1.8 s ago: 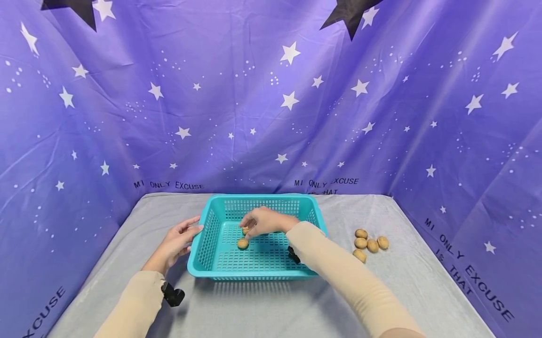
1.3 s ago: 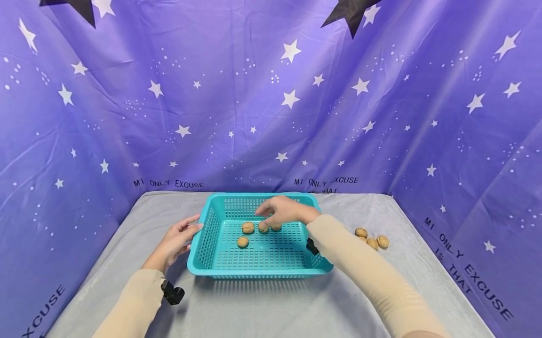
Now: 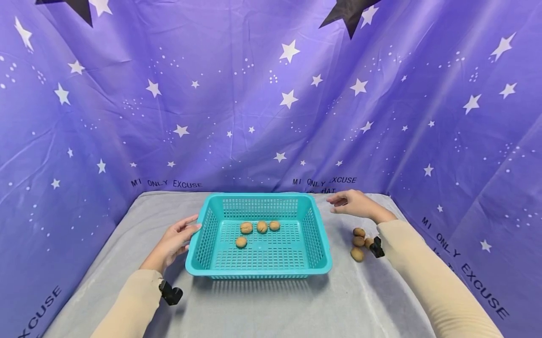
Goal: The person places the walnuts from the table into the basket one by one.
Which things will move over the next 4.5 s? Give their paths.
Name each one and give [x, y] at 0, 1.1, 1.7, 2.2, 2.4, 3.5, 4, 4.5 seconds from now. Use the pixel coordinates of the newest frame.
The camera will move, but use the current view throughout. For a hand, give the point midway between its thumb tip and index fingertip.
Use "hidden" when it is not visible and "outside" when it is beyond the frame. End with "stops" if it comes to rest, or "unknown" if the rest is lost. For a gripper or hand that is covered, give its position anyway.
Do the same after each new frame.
walnut: [359, 232] [359, 232] [359, 231] [355, 220] [354, 214] [325, 198] [301, 197] [280, 203]
right hand: [333, 207] [360, 230] [361, 231] [357, 219] [355, 213] [326, 198] [301, 197] [280, 205]

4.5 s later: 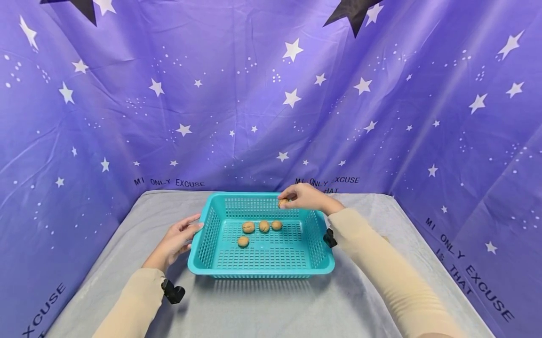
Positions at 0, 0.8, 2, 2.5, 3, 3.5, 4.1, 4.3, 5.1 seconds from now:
walnut: [283, 203] [255, 229] [254, 241] stops
right hand: [283, 205] [255, 231] [253, 239] [253, 230] [254, 222] [273, 217] [316, 208] [328, 209] [361, 221]

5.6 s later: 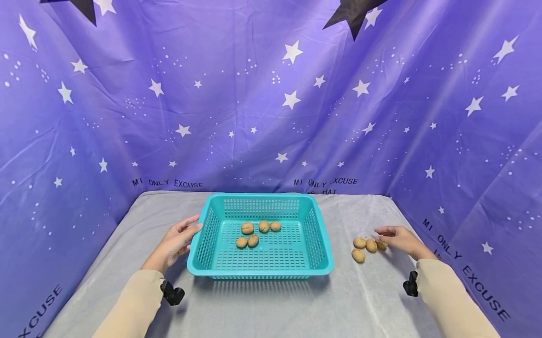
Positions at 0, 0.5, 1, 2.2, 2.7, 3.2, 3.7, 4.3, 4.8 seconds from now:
walnut: [382, 243] [382, 242] [383, 242] [361, 214] [333, 200] [304, 196] [286, 205] [266, 227] [265, 237]
right hand: [381, 236] [386, 241] [386, 241] [362, 212] [335, 200] [305, 198] [286, 208] [267, 230] [265, 240]

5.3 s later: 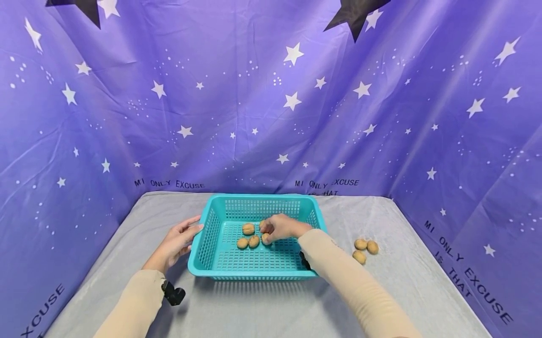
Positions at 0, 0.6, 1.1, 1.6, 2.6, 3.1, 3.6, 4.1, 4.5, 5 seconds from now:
walnut: [361, 245] [361, 245] [361, 245] [361, 245] [361, 245] [361, 245] [361, 244] [361, 243] [360, 239] [358, 229]
right hand: [266, 239] [267, 229] [272, 223] [289, 218] [345, 217] [356, 232] [363, 245] [363, 245] [362, 241] [359, 229]

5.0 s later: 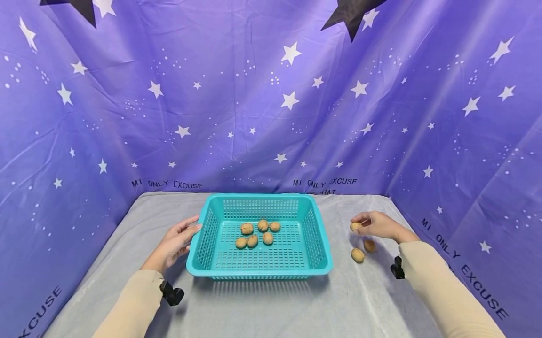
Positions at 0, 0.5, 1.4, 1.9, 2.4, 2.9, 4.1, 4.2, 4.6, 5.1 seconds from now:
walnut: [356, 227] [351, 218] [315, 200] [292, 206] [278, 224] [274, 234] stops
right hand: [357, 228] [352, 219] [316, 201] [294, 209] [278, 226] [275, 237] [275, 222] [276, 221] [286, 214] [314, 207]

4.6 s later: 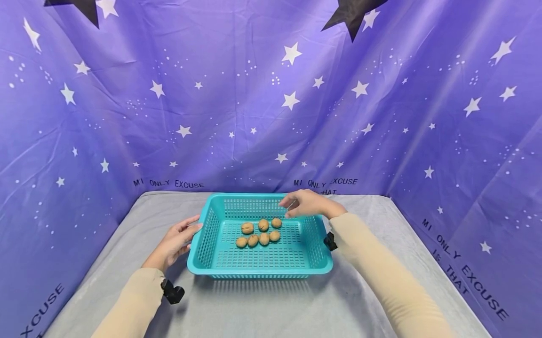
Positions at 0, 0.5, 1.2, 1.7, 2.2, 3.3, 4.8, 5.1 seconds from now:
walnut: [371, 245] [371, 245] [371, 245] [371, 245] [370, 246] [370, 231] [321, 204] [311, 204]
right hand: [286, 214] [315, 207] [349, 215] [369, 236] [372, 245] [371, 231] [322, 205] [311, 205]

